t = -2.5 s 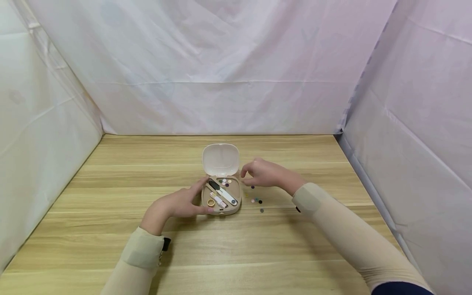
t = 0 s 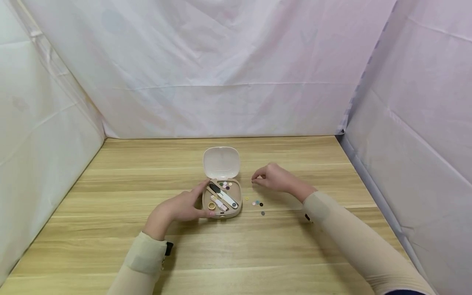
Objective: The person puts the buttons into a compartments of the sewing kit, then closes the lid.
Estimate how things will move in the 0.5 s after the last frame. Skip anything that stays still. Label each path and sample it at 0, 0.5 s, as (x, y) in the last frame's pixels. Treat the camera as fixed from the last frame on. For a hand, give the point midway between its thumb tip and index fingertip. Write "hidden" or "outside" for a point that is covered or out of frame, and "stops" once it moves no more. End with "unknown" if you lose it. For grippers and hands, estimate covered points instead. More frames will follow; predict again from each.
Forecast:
navy blue button: (253, 182) (238, 179)
right hand: (253, 184) (238, 182)

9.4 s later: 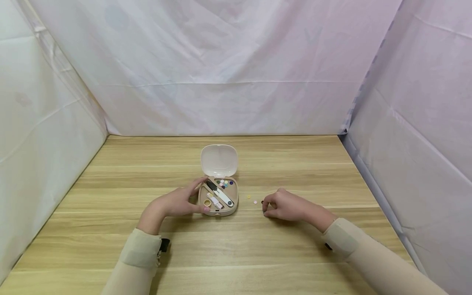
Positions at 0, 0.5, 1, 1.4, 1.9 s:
gray button: (264, 212) (265, 213) (259, 194) (248, 186) (233, 185)
right hand: (265, 216) (266, 216) (261, 197) (250, 187) (234, 188)

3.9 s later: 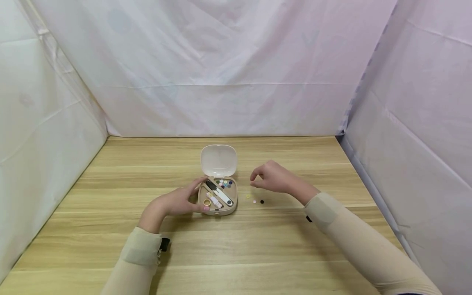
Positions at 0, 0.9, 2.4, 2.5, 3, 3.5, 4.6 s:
black button: (262, 202) (262, 202) (262, 202) (262, 202) (261, 201) (255, 193) (235, 183)
right hand: (252, 185) (263, 199) (263, 204) (263, 204) (263, 202) (256, 194) (236, 186)

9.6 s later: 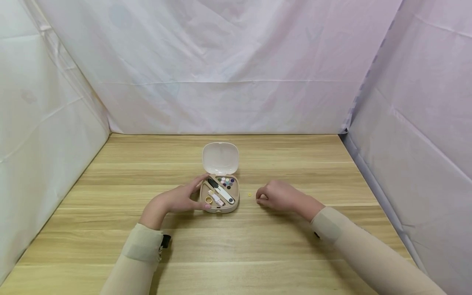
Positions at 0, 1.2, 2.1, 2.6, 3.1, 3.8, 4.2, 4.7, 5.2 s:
pale pink button: (257, 200) (241, 182) (235, 183) stops
right hand: (258, 203) (241, 184) (234, 187) (234, 187) (240, 181) (250, 198) (252, 199) (252, 200) (252, 194)

